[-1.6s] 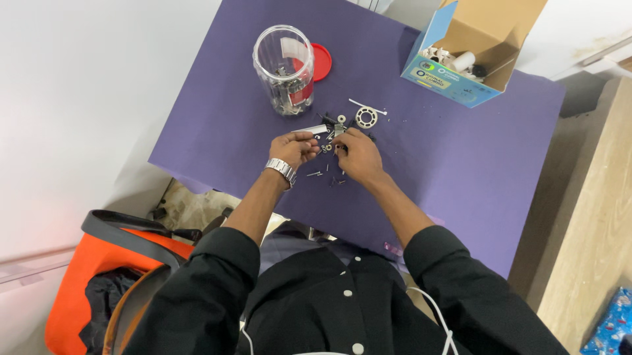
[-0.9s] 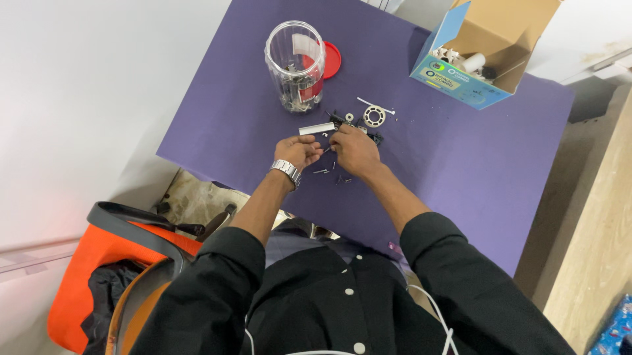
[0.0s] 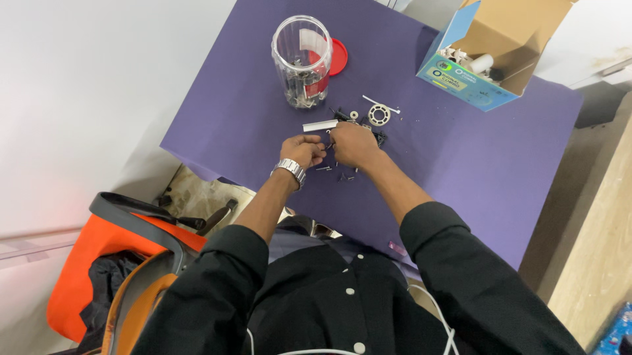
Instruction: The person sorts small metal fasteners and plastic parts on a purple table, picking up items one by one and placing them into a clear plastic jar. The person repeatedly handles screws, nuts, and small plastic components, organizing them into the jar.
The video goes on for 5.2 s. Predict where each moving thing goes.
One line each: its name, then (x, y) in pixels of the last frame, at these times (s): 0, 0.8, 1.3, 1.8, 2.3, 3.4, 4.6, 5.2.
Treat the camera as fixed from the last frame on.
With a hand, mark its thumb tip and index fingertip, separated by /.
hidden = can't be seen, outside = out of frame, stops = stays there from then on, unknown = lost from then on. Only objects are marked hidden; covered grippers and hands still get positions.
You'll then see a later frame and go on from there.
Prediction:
small metal screw: hidden hidden hidden hidden (345, 133) (348, 141) (339, 128) (342, 120)
small metal nut: hidden hidden hidden hidden (349, 135) (352, 142) (342, 129) (345, 120)
left hand: (317, 149)/(318, 139) (321, 152)/(325, 144) (312, 153)/(319, 144) (311, 150)/(321, 142) (343, 134)/(346, 127) (344, 139)/(345, 130) (334, 127)/(337, 118) (335, 117)/(339, 110)
right hand: (339, 148)/(336, 145) (338, 155)/(338, 148) (337, 157)/(335, 148) (339, 152)/(340, 145) (350, 139)/(351, 134) (350, 148)/(350, 142) (342, 134)/(341, 125) (344, 124)/(343, 119)

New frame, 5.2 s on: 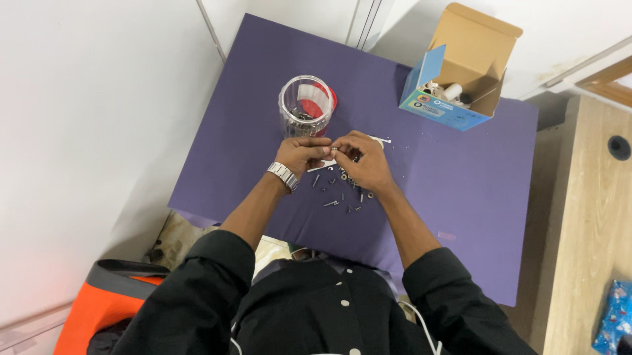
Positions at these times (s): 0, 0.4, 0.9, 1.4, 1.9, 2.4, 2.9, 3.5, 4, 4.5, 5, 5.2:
small metal hinge bracket: (353, 162) (353, 162) (353, 162) (353, 162) (353, 162) (353, 162) (353, 162) (359, 164) (351, 163) (358, 175) (351, 178) (350, 181)
small metal hinge bracket: (367, 164) (367, 164) (367, 164) (367, 164) (367, 164) hidden hidden (382, 170) (392, 163) (390, 186) stops
small metal screw: (333, 150) (338, 119) hidden hidden hidden hidden hidden hidden hidden hidden hidden hidden
small metal nut: (335, 150) (341, 120) hidden hidden hidden hidden hidden hidden hidden hidden hidden hidden
left hand: (326, 148)/(328, 141) (326, 157)/(327, 152) (323, 172)/(323, 166) (344, 202)/(345, 175) (339, 195)/(344, 172) (343, 203)/(346, 175) (342, 183)/(340, 173) (345, 172)/(345, 158) (338, 163)/(333, 160) (339, 169)/(346, 160) (337, 171)/(338, 164) (339, 174)/(340, 167)
right hand: (335, 154)/(334, 150) (339, 126)/(340, 120) (356, 115)/(358, 102) (361, 195)/(362, 175) (356, 188)/(361, 174) (360, 169)/(359, 159) (361, 173)/(362, 166) (362, 170)/(362, 164) (372, 163)/(372, 155) (375, 183)/(369, 166) (374, 173)/(371, 167) (376, 169)/(372, 164)

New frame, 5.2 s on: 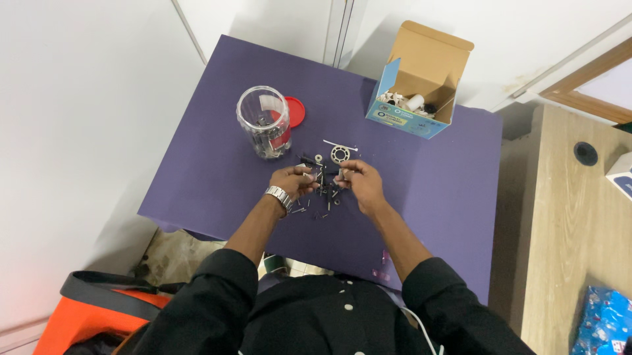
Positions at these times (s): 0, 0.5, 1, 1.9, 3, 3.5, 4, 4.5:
small metal hinge bracket: (309, 177) (310, 170) (313, 174) (299, 164) (306, 169) (308, 167) (307, 170) hidden
small metal hinge bracket: (341, 177) (339, 171) (328, 170) (306, 171) (312, 168) (312, 167) (311, 169) hidden
left hand: (309, 177)/(311, 171) (304, 181)/(310, 162) (309, 174)/(312, 169) (293, 162)/(295, 162) (304, 181)/(306, 161) (307, 172)/(308, 163) (306, 170)/(308, 163) (306, 165)/(303, 155)
right hand: (344, 171)/(340, 166) (345, 183)/(337, 158) (331, 177)/(327, 162) (313, 172)/(309, 171) (318, 167)/(314, 159) (317, 167)/(312, 158) (314, 167)/(308, 159) (311, 163)/(312, 161)

